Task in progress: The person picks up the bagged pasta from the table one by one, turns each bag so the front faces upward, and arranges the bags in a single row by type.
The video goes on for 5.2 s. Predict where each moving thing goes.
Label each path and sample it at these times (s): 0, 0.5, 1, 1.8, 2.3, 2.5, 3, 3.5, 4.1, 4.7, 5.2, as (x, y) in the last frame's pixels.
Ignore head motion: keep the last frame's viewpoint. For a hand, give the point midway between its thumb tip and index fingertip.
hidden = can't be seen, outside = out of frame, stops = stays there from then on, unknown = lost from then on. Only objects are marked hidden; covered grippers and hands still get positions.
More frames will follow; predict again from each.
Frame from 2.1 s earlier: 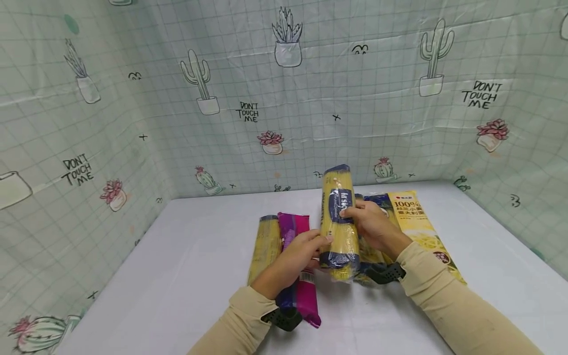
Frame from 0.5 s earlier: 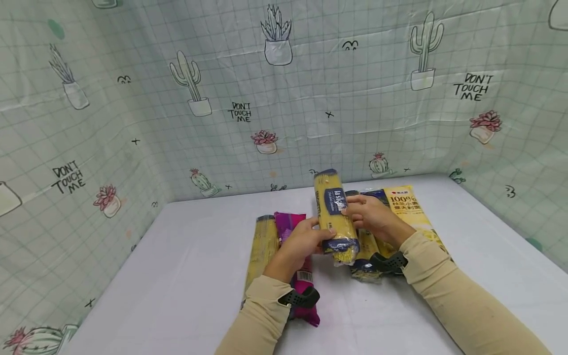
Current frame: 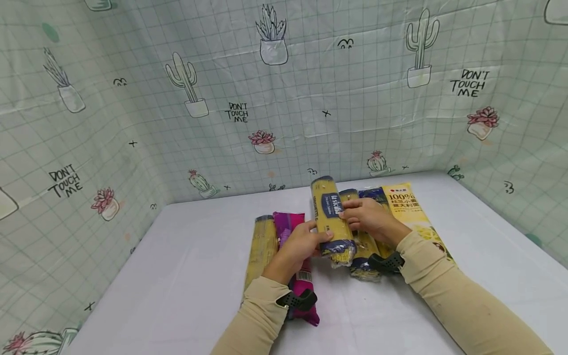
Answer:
clear spaghetti bag with blue ends and blue label: (333, 221) (331, 223) (330, 225) (330, 228) (330, 230) (331, 230) (332, 231) (331, 233) stops
left hand: (333, 227) (332, 228) (332, 231) (333, 234) (333, 237) (333, 237) (333, 236) (330, 239) (328, 246) (310, 231) (296, 228)
right hand: (341, 208) (341, 210) (340, 212) (341, 214) (340, 216) (341, 216) (342, 216) (342, 215) (341, 215) (330, 220) (313, 237)

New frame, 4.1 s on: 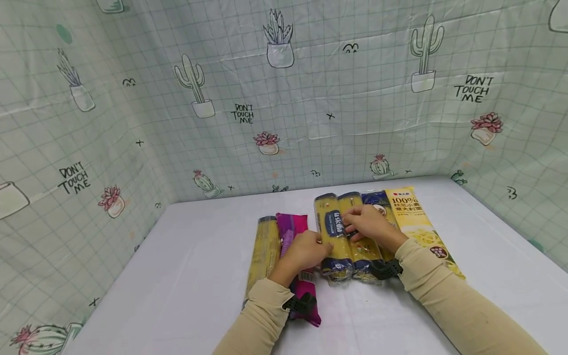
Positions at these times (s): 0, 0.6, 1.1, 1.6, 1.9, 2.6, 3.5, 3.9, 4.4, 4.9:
pink and purple pasta bag: (297, 267) (297, 267) (297, 267) (297, 267) (297, 267) (294, 265) (295, 262) (298, 256) (302, 250) (304, 247)
left hand: (331, 247) (313, 232) (299, 229) (289, 237) (290, 240) (289, 243) (294, 234) (296, 227) (299, 223) (301, 222)
right hand: (344, 217) (333, 221) (316, 238) (304, 253) (305, 253) (305, 253) (303, 242) (301, 234) (303, 230) (307, 228)

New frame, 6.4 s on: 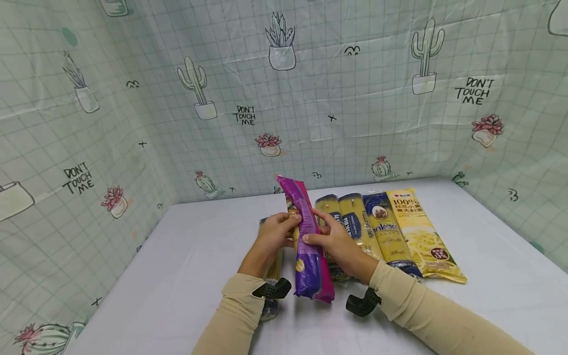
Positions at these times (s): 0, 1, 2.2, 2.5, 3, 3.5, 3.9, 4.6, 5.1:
pink and purple pasta bag: (306, 239) (297, 225) (304, 211) (304, 210) (304, 210) (304, 210) (303, 210) stops
left hand: (302, 217) (287, 209) (289, 197) stops
right hand: (309, 221) (300, 233) (310, 222) (310, 221) (310, 221) (309, 222) (307, 224) stops

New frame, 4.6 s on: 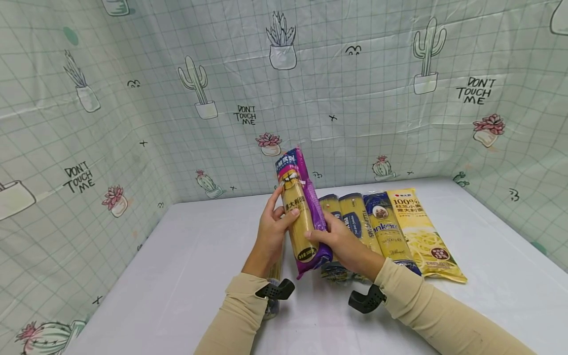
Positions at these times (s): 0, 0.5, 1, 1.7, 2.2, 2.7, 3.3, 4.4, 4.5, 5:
pink and purple pasta bag: (302, 211) (300, 212) (300, 213) (302, 212) (306, 212) (304, 214) (304, 215) (301, 226) stops
left hand: (292, 196) (290, 196) (292, 197) (288, 195) (294, 203) (299, 213) (300, 212) (298, 224) stops
right hand: (305, 222) (305, 226) (305, 229) (306, 229) (308, 226) (307, 227) (308, 229) (308, 246) stops

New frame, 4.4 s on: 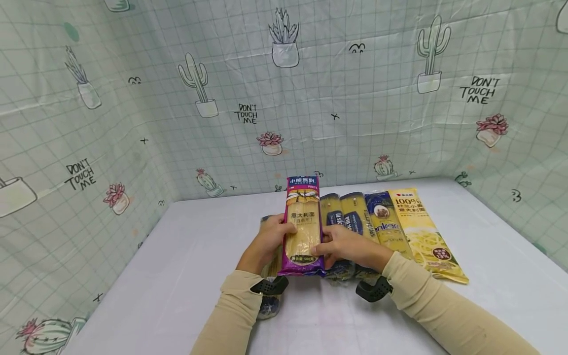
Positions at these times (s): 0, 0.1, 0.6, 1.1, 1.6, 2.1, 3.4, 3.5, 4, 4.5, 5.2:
pink and purple pasta bag: (303, 225) (303, 225) (304, 226) (305, 227) (305, 224) (308, 225) (309, 240) stops
left hand: (299, 223) (299, 223) (299, 222) (298, 219) (301, 219) (300, 220) (306, 237) (306, 239) (304, 240) (288, 231) (266, 236)
right hand: (309, 245) (309, 245) (310, 245) (310, 242) (315, 232) (315, 233) (317, 247) (317, 249) (322, 249) (323, 246) (312, 240)

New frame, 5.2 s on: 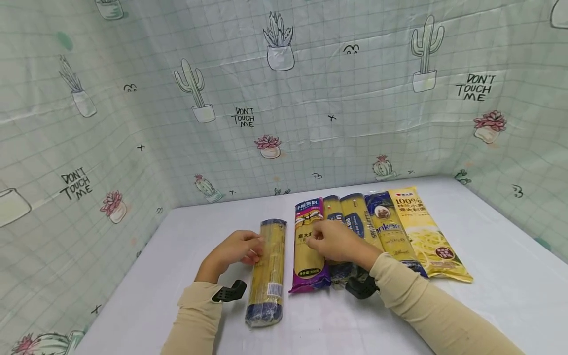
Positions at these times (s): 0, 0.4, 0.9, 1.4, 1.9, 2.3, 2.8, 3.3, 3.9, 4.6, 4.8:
left hand: (267, 240) (259, 251) (263, 256) (263, 257) (263, 255) (264, 253) (264, 250) (267, 245) (273, 246) (268, 243) (267, 241)
right hand: (313, 243) (298, 260) (286, 271) (278, 269) (277, 272) (279, 271) (280, 272) (280, 269) (280, 269) (280, 266) (280, 264)

